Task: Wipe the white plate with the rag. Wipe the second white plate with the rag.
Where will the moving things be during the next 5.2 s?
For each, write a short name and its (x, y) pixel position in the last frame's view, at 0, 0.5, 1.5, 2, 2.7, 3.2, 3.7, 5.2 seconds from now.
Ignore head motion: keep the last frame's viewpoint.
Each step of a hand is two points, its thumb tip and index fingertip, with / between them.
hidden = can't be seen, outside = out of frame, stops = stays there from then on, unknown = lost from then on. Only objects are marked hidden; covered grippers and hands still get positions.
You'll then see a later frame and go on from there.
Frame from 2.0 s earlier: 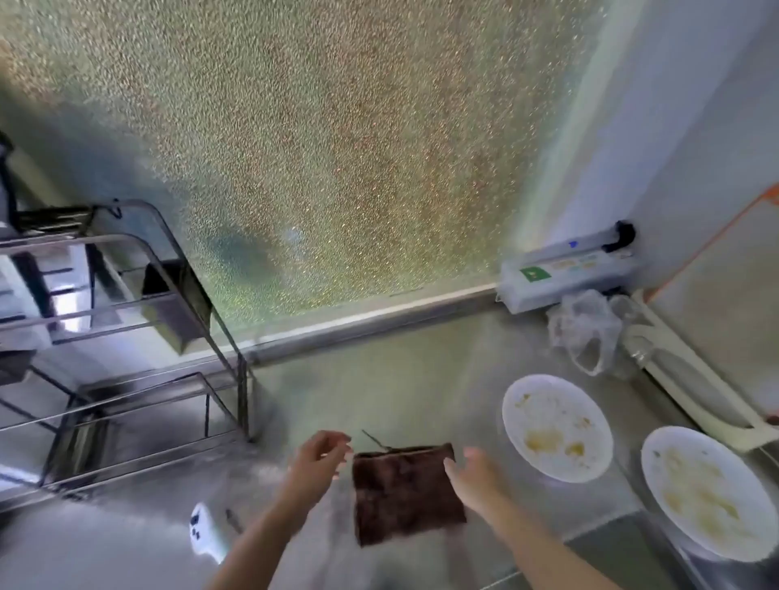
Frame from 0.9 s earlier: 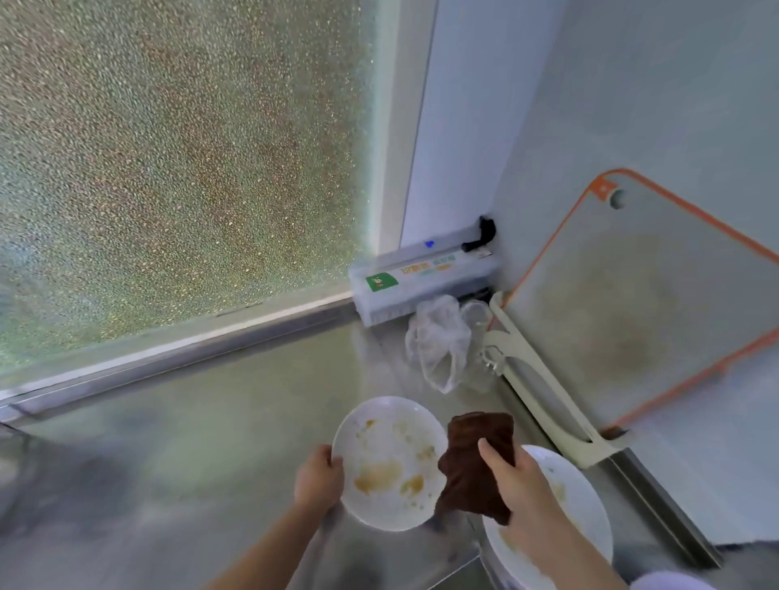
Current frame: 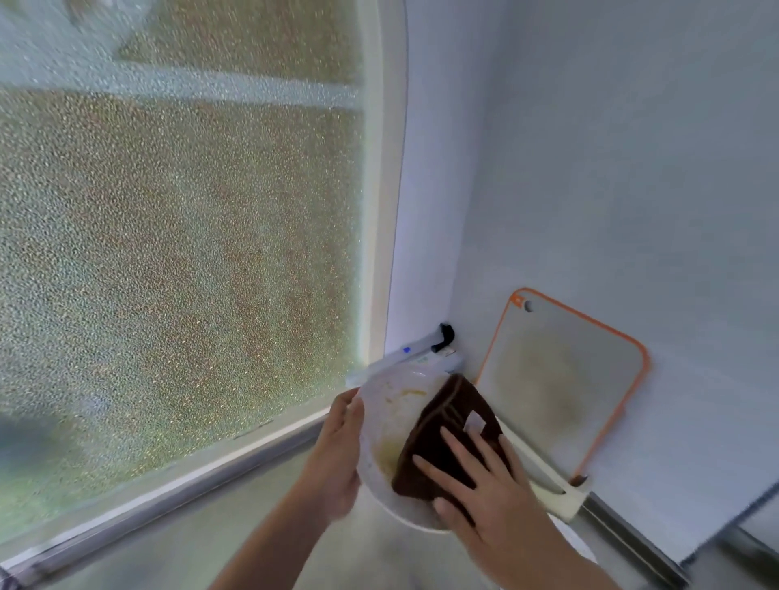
dark brown rag: (447, 438) (468, 463) (478, 456) (532, 452) (471, 474) outside outside outside
white plate: (426, 450) (445, 441) (485, 404) (479, 415) (465, 441) (400, 513) (379, 563) (432, 543)
left hand: (364, 394)/(380, 392) (366, 383)/(392, 375) (397, 351)/(418, 337) (396, 347)/(421, 340) (390, 380)/(400, 360) (347, 474)/(356, 465) (351, 540)/(349, 557) (510, 525)/(516, 524)
right hand: (439, 488)/(419, 452) (447, 529)/(429, 501) (476, 492)/(457, 455) (541, 487)/(511, 460) (468, 526)/(434, 510) (568, 545)/(542, 545) outside/(559, 577) outside/(726, 588)

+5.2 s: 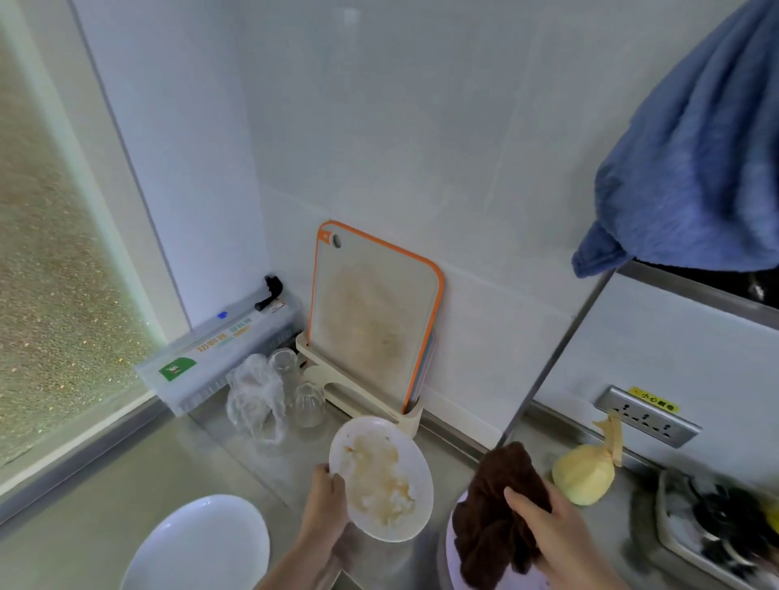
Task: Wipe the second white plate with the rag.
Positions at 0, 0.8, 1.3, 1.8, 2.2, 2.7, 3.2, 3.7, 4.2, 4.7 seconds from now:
dark brown rag: (499, 513) (455, 486) (490, 368) (506, 346) (633, 293) (492, 411) (600, 320) (487, 458) (519, 459) (471, 557)
white plate: (381, 478) hidden hidden hidden hidden (656, 455) (618, 432) (542, 447) (406, 495) (360, 494)
left hand: (335, 478)/(341, 474) (307, 376)/(346, 388) (389, 346)/(438, 360) (405, 301)/(457, 322) (405, 270)/(461, 282) (377, 273)/(425, 285) (391, 262)/(440, 280) (389, 312)/(414, 338) (337, 394)/(360, 416) (323, 499)/(315, 477)
right hand: (499, 492)/(500, 479) (421, 572)/(393, 502) (429, 409)/(441, 353) (438, 384)/(442, 324) (559, 311)/(588, 250) (421, 476)/(395, 424) (595, 344)/(587, 329) (483, 526)/(446, 503) (523, 505)/(510, 477) (463, 521)/(464, 506)

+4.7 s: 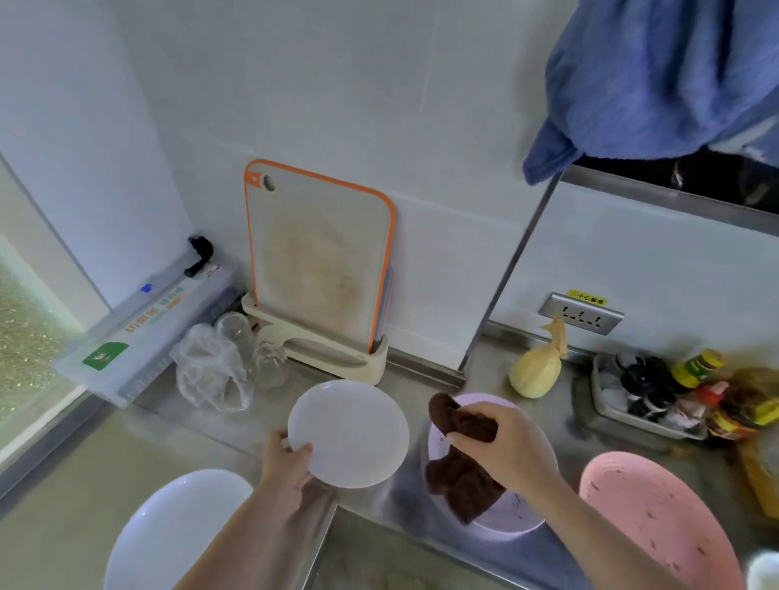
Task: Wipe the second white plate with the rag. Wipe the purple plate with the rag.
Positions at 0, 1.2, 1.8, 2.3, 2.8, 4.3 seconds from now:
dark brown rag: (463, 460) (642, 502) (699, 394) (621, 380) (679, 375) (703, 290)
white plate: (348, 433) (380, 451) stops
purple plate: (493, 468) (530, 466) (620, 438) (772, 315) (755, 302) outside
left hand: (309, 448)/(297, 431) (474, 490)/(463, 493) (500, 454)/(487, 422) (531, 327)/(535, 293) (523, 291)/(534, 263) (622, 306)/(617, 305)
right hand: (451, 432)/(450, 419) (630, 480)/(631, 462) (693, 378)/(691, 353) (582, 438)/(555, 387) (657, 450)/(608, 409) (659, 305)/(659, 260)

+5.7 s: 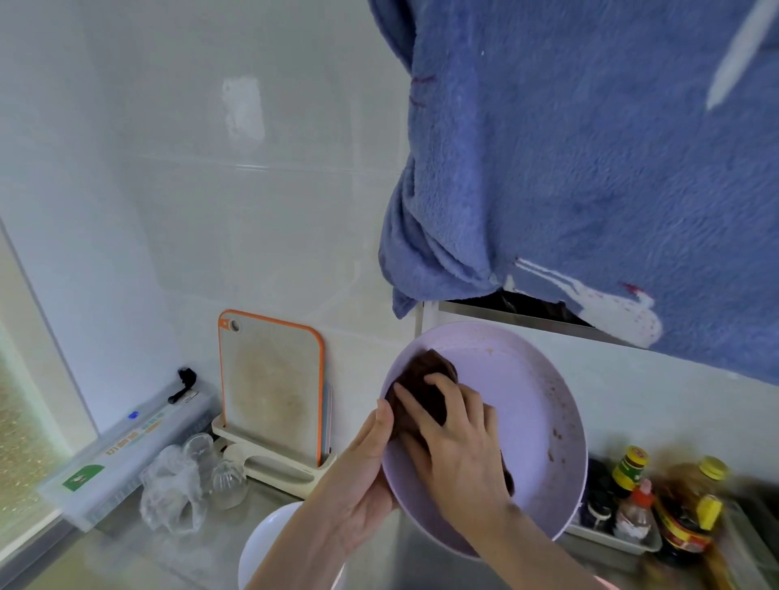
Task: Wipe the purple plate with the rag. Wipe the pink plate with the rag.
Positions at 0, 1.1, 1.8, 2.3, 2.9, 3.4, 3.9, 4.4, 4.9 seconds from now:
dark brown rag: (432, 401) (451, 413) (450, 491) (497, 504) outside outside outside outside outside
purple plate: (483, 439) (484, 465) (459, 434) (436, 451) (419, 484) (437, 583) outside outside outside
left hand: (386, 400)/(424, 400) (392, 414)/(425, 409) (379, 398)/(405, 400) (361, 406)/(385, 401) (357, 447)/(376, 444) (398, 548)/(400, 552) outside/(377, 589) outside outside
right hand: (408, 425)/(402, 387) (426, 442)/(403, 403) (421, 518)/(419, 476) (488, 541)/(479, 525) outside/(431, 569) outside outside outside outside

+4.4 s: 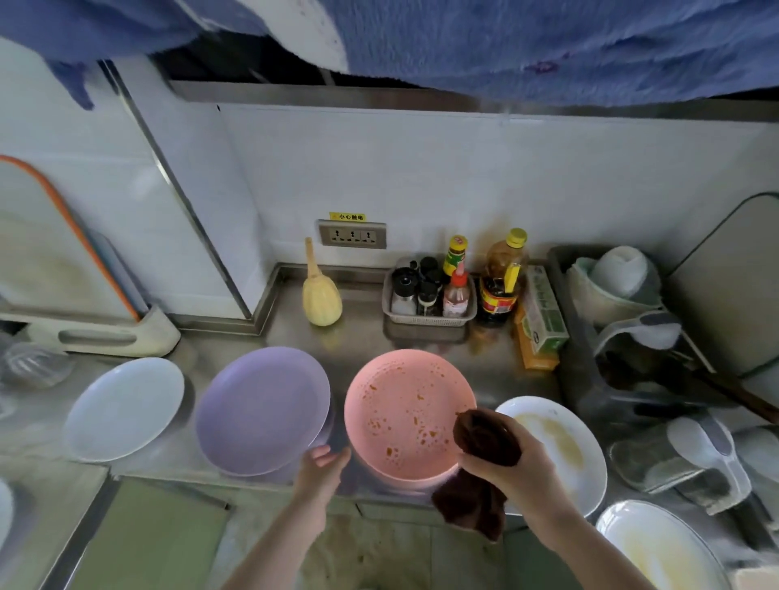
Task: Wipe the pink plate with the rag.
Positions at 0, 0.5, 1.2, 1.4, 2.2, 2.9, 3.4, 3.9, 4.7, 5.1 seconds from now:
dark brown rag: (480, 472) (513, 477) (415, 330) (421, 346) (357, 316) (512, 238) (407, 323) (369, 370) (437, 386) (420, 405)
pink plate: (409, 415) (409, 412) (372, 351) (388, 347) (447, 334) (420, 313) (422, 327) (407, 304) (384, 318) (403, 313)
left hand: (350, 450)/(335, 450) (369, 436)/(357, 433) (268, 325)/(315, 311) (255, 307)/(313, 308) (312, 269)/(369, 274) (278, 234)/(329, 219) (280, 235)/(346, 251) (243, 219)/(312, 233) (247, 220)/(293, 222) (272, 224)/(309, 226)
right hand: (458, 466)/(472, 421) (494, 467)/(507, 436) (401, 383)/(398, 329) (406, 402)/(399, 362) (332, 365)/(305, 312) (521, 270)/(524, 217) (327, 332)/(298, 313) (306, 446)/(276, 393) (428, 431)/(417, 378) (435, 447)/(400, 393)

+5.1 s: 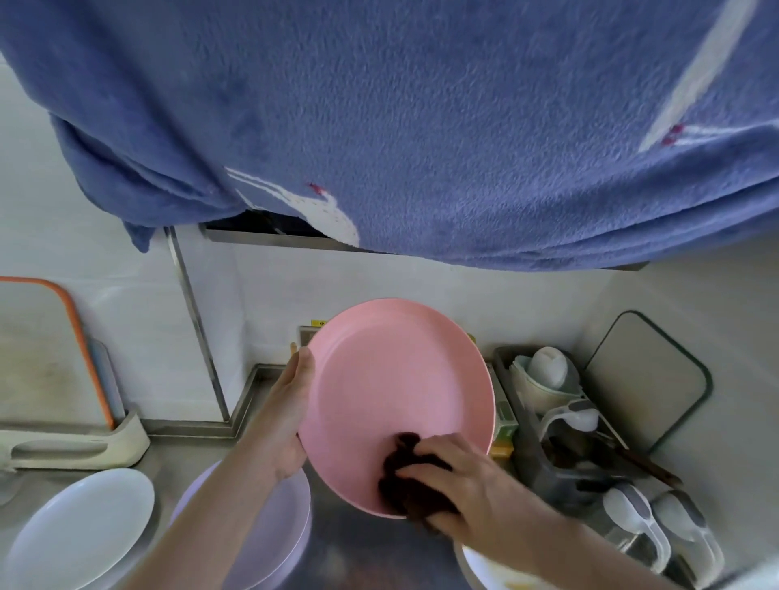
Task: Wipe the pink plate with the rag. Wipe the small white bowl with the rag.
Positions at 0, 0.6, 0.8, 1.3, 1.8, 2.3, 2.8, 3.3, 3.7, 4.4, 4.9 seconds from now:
dark brown rag: (416, 479) (456, 433) (394, 501) (409, 471) (465, 499) (529, 538) (610, 585) outside (610, 526) (476, 493) (497, 412)
pink plate: (396, 408) (390, 405) (389, 431) (395, 491) (400, 529) (371, 517) stops
small white bowl: (502, 569) (502, 569) (502, 569) (502, 569) (502, 569) (502, 569) (502, 569) (514, 538) (496, 505) (487, 452) (522, 454)
left hand: (306, 345)/(325, 343) (306, 346)/(322, 343) (328, 364)/(342, 363) (345, 438)/(343, 439) (359, 510)/(351, 490) (348, 520)/(327, 513) (477, 554)/(450, 536) (490, 567)/(472, 556) (451, 481)/(454, 482) (423, 410)/(447, 428) (455, 395)/(483, 408)
right hand: (430, 513)/(400, 471) (467, 453)/(457, 433) (404, 483)/(387, 483) (386, 478)/(399, 464) (449, 489)/(452, 483) (515, 533)/(526, 504) outside/(594, 555) outside (589, 526)/(598, 495) (471, 540)/(454, 481) (478, 439)/(467, 400)

